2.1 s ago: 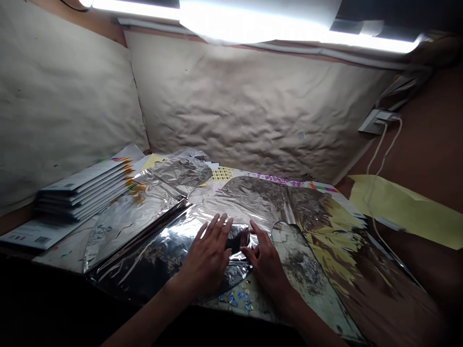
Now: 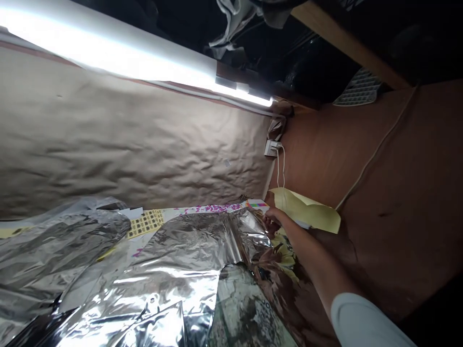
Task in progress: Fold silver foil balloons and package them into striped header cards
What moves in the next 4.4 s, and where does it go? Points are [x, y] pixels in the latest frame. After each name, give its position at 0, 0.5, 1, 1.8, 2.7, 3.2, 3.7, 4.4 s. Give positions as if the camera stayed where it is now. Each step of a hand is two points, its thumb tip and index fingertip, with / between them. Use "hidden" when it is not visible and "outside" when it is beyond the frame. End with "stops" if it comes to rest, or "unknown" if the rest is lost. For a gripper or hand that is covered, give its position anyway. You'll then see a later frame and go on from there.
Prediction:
small folded silver foil balloon: [156, 330] [156, 330] [156, 330] [156, 330] [156, 330] outside outside outside
striped header card sleeve: [253, 205] [254, 199] [220, 182] [165, 260] [140, 302] [134, 278] [160, 332] outside
right hand: [263, 205]/[267, 209] [262, 195]/[264, 197] [240, 192]/[243, 196] [198, 252]/[203, 244] [161, 344]/[149, 294] outside outside outside

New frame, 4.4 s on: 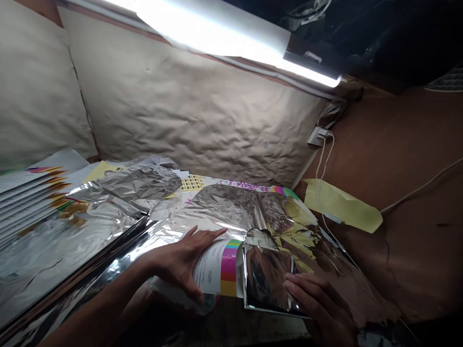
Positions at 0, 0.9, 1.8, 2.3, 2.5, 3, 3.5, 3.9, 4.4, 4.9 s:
small folded silver foil balloon: [271, 280] [251, 267] hidden hidden hidden hidden hidden hidden hidden hidden
striped header card sleeve: [210, 267] [212, 266] [197, 251] [200, 286] [199, 292] [199, 298] [198, 305] [197, 308] [195, 313] [199, 308]
left hand: [201, 305]/[226, 230] [209, 301]/[229, 235] [222, 265]/[209, 215] [214, 256]/[215, 256] [213, 265]/[214, 253] [215, 276]/[215, 254] [216, 278]/[214, 256] [215, 282]/[213, 260] [213, 280]/[213, 262] [219, 264]/[213, 244]
right hand: [299, 299]/[286, 285] [266, 290]/[256, 261] [224, 236]/[245, 211] [228, 248]/[231, 219] [228, 250]/[226, 229] [225, 247]/[224, 238] [224, 257]/[214, 247] [231, 255]/[222, 247] [224, 286]/[218, 256] [225, 264]/[227, 241]

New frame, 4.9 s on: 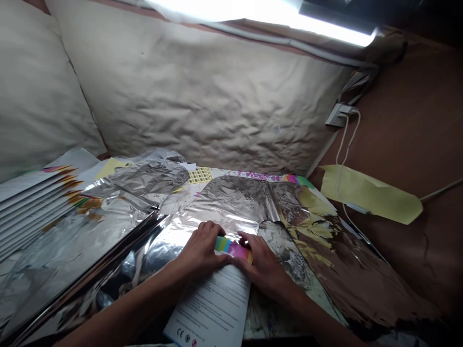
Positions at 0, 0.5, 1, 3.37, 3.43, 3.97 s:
striped header card sleeve: [213, 299] [215, 279] [209, 279] outside stops
rounded silver foil balloon: [134, 241] [134, 241] [134, 241] [141, 235] [142, 235] [137, 229]
left hand: [231, 257]/[224, 238] [227, 227]/[223, 233] [223, 230]/[217, 234] [128, 194]/[120, 190] [124, 195]/[116, 191] [144, 181]/[149, 180]
right hand: [237, 258]/[238, 234] [234, 238]/[236, 242] [228, 230]/[222, 227] [237, 220]/[233, 207] stops

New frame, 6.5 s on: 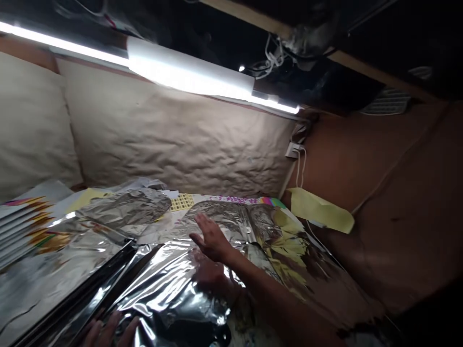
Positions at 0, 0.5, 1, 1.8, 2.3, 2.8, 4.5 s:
rounded silver foil balloon: [177, 287] [215, 276] [215, 276] [215, 276] [215, 276] [215, 276] [161, 280]
large crinkled silver foil balloon: [300, 265] [309, 269] [314, 274] [281, 248] [246, 241] [206, 283] [190, 265]
right hand: [194, 236]/[197, 218] [360, 321]/[365, 315] [340, 287]/[331, 280] [319, 284]/[313, 281] [271, 212]/[271, 210] [228, 227]/[228, 216] [219, 215]/[220, 207]

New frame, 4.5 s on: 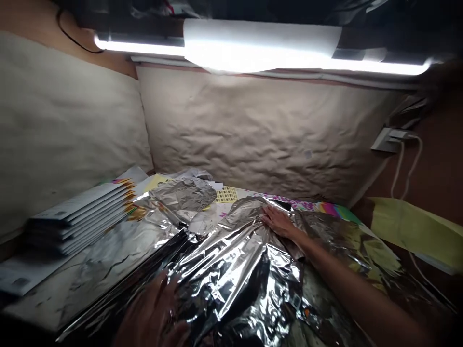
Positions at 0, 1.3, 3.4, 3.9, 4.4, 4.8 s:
rounded silver foil balloon: [206, 284] hidden outside outside [278, 287] [266, 274]
large crinkled silver foil balloon: [231, 265] [248, 255] [277, 322] [259, 328] [266, 250] [264, 260]
right hand: [263, 216]/[264, 206] [289, 187]/[279, 182] unknown

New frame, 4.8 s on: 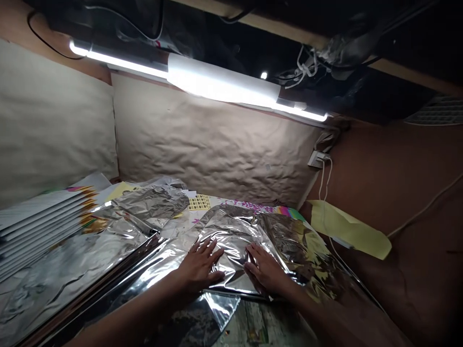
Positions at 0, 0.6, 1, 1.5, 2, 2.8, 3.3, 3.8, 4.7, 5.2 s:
rounded silver foil balloon: [231, 262] [237, 264] [232, 245] [209, 313] [216, 296] [215, 309] [210, 325] [208, 287] [210, 284] [214, 285]
large crinkled silver foil balloon: [233, 258] [238, 260] [234, 238] [213, 308] [217, 296] [218, 309] [212, 324] [210, 286] [212, 284] [216, 285]
right hand: [248, 261]/[247, 246] [249, 230]/[255, 232] [247, 220]/[255, 221] [261, 323]/[249, 320] [262, 329]/[253, 319] outside/[242, 336] outside [236, 265]/[246, 278] [224, 308]/[220, 274] [227, 293]/[226, 263]

